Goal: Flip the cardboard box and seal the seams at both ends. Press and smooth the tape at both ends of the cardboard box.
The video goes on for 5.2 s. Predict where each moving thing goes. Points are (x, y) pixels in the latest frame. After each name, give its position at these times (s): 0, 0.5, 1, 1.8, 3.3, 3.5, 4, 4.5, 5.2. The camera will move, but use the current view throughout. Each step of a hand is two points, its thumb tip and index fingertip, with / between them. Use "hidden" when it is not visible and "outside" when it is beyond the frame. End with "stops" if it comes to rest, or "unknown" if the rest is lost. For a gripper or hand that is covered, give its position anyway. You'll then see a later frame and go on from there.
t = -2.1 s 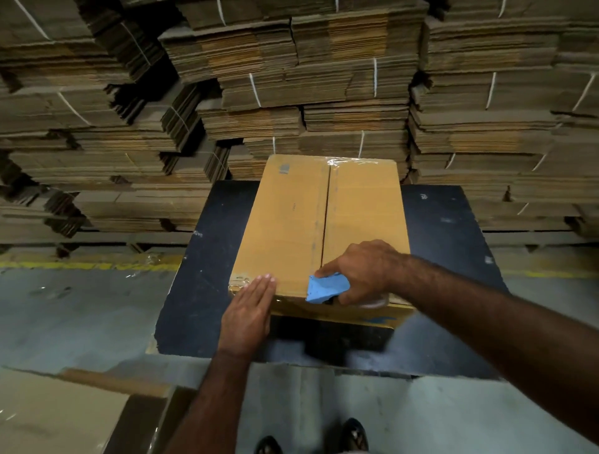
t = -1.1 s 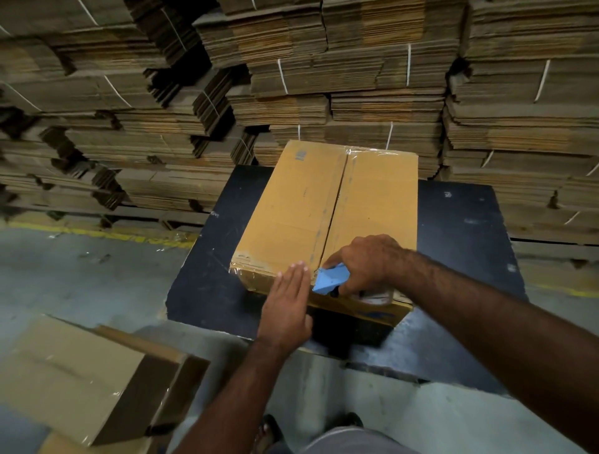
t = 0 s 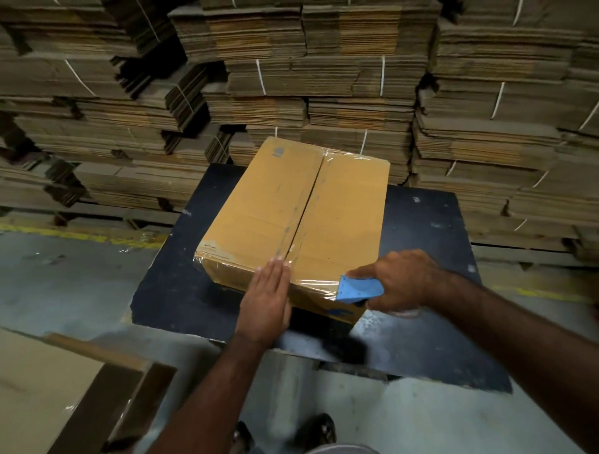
brown cardboard box: (299, 222) (298, 223) (301, 221) (303, 221) (309, 219) (307, 215) (282, 217) (275, 213) (282, 211)
blue tape dispenser: (367, 291) (389, 297) (403, 307) (409, 329) (421, 322) stops
left hand: (284, 306)/(285, 267) (308, 319)/(322, 280) (345, 334)/(359, 294) (340, 351)/(361, 309) (345, 310)/(360, 266) (320, 281)/(322, 257) (191, 257)/(208, 274) (203, 260)/(211, 265) (197, 259)/(197, 264)
right hand: (361, 302)/(344, 267) (388, 303)/(365, 267) (395, 315)/(377, 277) (412, 337)/(396, 303) (387, 269)/(375, 277) (363, 274)/(374, 261) (214, 255)/(221, 239) (202, 251)/(214, 238) (210, 268)/(219, 241)

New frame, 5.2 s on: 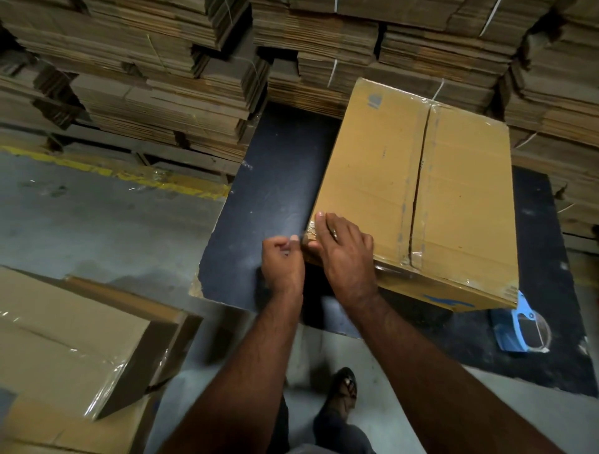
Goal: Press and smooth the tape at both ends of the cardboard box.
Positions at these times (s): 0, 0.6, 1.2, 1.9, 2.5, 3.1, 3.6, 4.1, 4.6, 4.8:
brown cardboard box: (417, 192) (422, 191) (425, 195) (428, 196) (428, 197) (431, 197) (433, 197) (437, 197) stops
left hand: (293, 235)/(290, 240) (328, 226)/(328, 199) (346, 247)/(348, 219) (347, 260)/(372, 234) (354, 265)/(380, 239) (372, 265)/(391, 236) (403, 266)/(407, 239) (427, 272)/(426, 245) (440, 278)/(439, 250) (438, 282)/(444, 253)
right hand: (312, 250)/(324, 218) (345, 233)/(349, 213) (365, 252)/(374, 230) (379, 263)/(387, 240) (389, 267)/(399, 249) (400, 276)/(411, 246) (423, 276)/(430, 245) (448, 275)/(451, 252) (467, 276)/(465, 255) (461, 290)/(462, 257)

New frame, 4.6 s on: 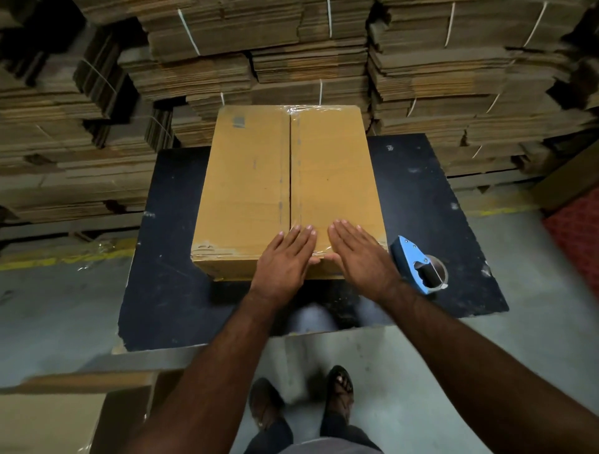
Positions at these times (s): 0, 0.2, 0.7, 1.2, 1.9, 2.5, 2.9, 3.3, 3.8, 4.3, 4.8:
brown cardboard box: (289, 189) (292, 190) (296, 190) (300, 192) (298, 192) (287, 191) (283, 194) (283, 194) (285, 192) (293, 192) (324, 204)
left hand: (312, 259)/(312, 234) (315, 262)/(317, 235) (331, 261)/(333, 231) (358, 265)/(366, 236) (355, 270)/(379, 237) (348, 258)/(361, 234) (337, 265)/(360, 230) (334, 261)/(356, 224) (340, 263)/(358, 230) (338, 260)/(325, 238) (368, 271)/(355, 248)
right hand: (329, 249)/(336, 231) (334, 262)/(334, 233) (360, 254)/(362, 226) (387, 266)/(401, 225) (371, 281)/(378, 247) (382, 264)/(380, 252) (347, 278)/(384, 251) (380, 245)/(380, 247) (387, 224)/(377, 237) (356, 251)/(366, 230) (394, 266)/(402, 243)

